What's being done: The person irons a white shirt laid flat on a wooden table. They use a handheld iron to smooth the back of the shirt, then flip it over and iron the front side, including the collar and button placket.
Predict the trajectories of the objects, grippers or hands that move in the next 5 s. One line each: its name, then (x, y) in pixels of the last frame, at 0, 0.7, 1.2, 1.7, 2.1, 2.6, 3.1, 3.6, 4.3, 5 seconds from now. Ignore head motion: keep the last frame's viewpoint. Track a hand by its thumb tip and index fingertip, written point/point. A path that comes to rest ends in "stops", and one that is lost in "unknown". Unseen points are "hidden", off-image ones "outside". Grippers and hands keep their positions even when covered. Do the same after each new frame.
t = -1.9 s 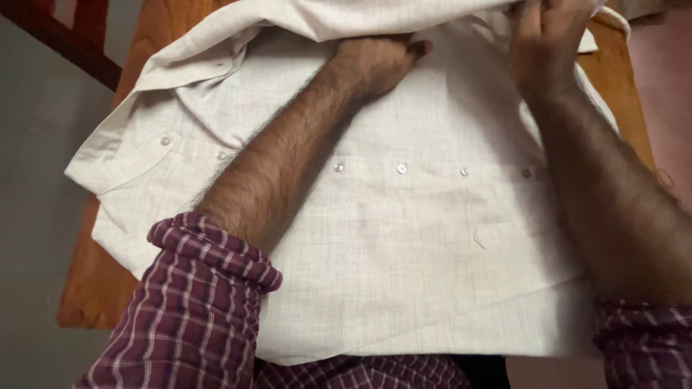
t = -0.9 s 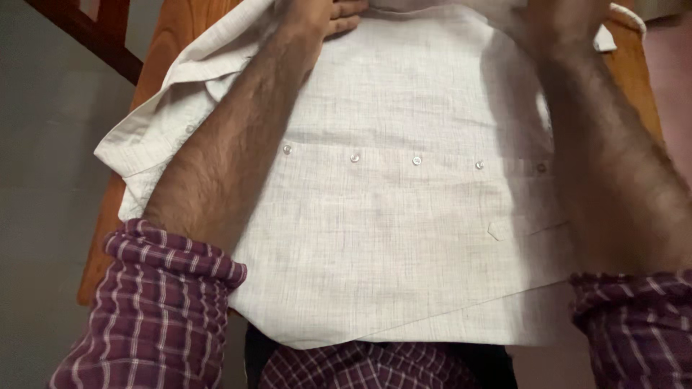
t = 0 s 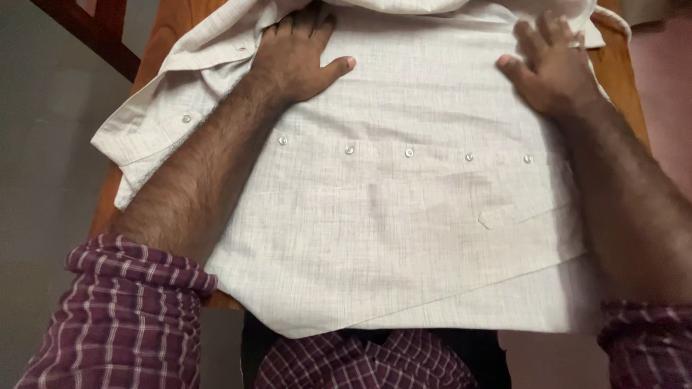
left hand: (349, 61)/(328, 17) (349, 81)/(322, 31) (336, 83)/(307, 35) (336, 82)/(306, 32) (326, 68)/(296, 31) (339, 72)/(316, 40) (356, 99)/(332, 49) (358, 147)/(334, 75) (332, 85)/(299, 49) (362, 84)/(334, 38)
right hand: (500, 62)/(525, 21) (482, 108)/(501, 59) (518, 75)/(541, 52) (520, 53)/(560, 28) (517, 60)/(561, 40) (473, 89)/(509, 44) (449, 134)/(466, 81) (467, 133)/(484, 69) (514, 88)/(544, 57) (481, 81)/(502, 39)

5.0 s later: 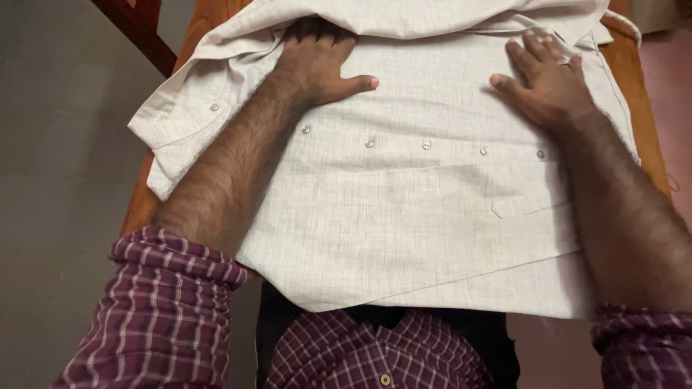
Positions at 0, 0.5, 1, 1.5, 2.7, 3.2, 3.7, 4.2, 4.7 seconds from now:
white and blue iron: hidden hidden hidden outside hidden (537, 37) (400, 91) (407, 74) (467, 64)
left hand: (375, 81)/(349, 37) (371, 83)/(347, 32) (366, 77)/(340, 25) (371, 82)/(343, 32) (366, 80)/(341, 32) (347, 50)/(337, 28) outside (338, 38)/(329, 26) (348, 69)/(330, 32)
right hand: (492, 81)/(513, 41) (524, 76)/(555, 45) (504, 107)/(534, 63) unknown

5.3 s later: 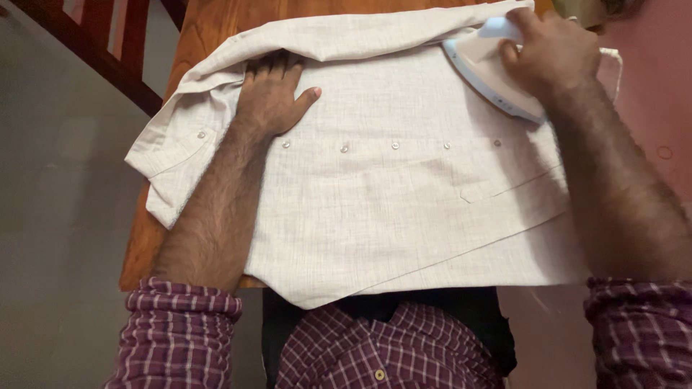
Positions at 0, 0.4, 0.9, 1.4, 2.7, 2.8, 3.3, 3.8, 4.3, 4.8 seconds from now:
white and blue iron: (503, 71) (522, 68) (507, 62) (441, 44) (443, 56) (443, 56) (443, 56) (443, 56) (443, 56) (439, 51)
right hand: (502, 46)/(516, 18) (526, 41)/(543, 8) (515, 47)/(539, 16) (470, 20)/(475, 9) (488, 52)/(505, 32) (482, 58)/(501, 34) (479, 63)/(488, 55) (466, 138)/(478, 91) (435, 222)/(418, 164) (468, 59)/(473, 34)

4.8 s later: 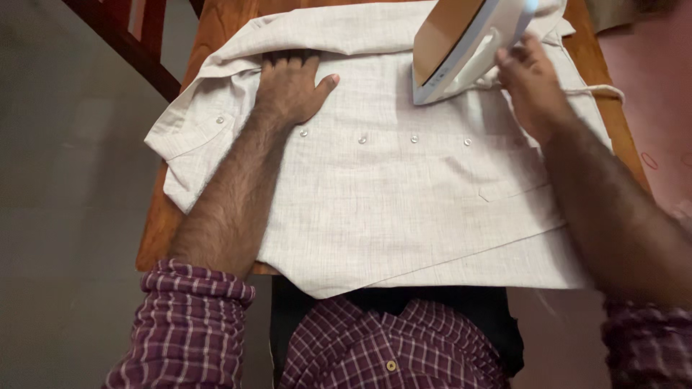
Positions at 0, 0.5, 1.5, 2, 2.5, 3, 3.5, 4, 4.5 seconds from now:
white and blue iron: (468, 48) (456, 46) (433, 83) (470, 66) (511, 65) (544, 71) (465, 80) (436, 102) (474, 98)
left hand: (336, 78)/(314, 61) (335, 78)/(315, 56) (338, 89)/(326, 54) (343, 102)/(326, 61) stops
right hand: (500, 57)/(506, 30) (498, 42)/(498, 12) (458, 62)/(450, 33) (493, 48)/(492, 28) (541, 43)/(540, 26) (583, 50)/(579, 29) (503, 59)/(492, 42) (464, 83)/(452, 63) (485, 79)/(501, 56)

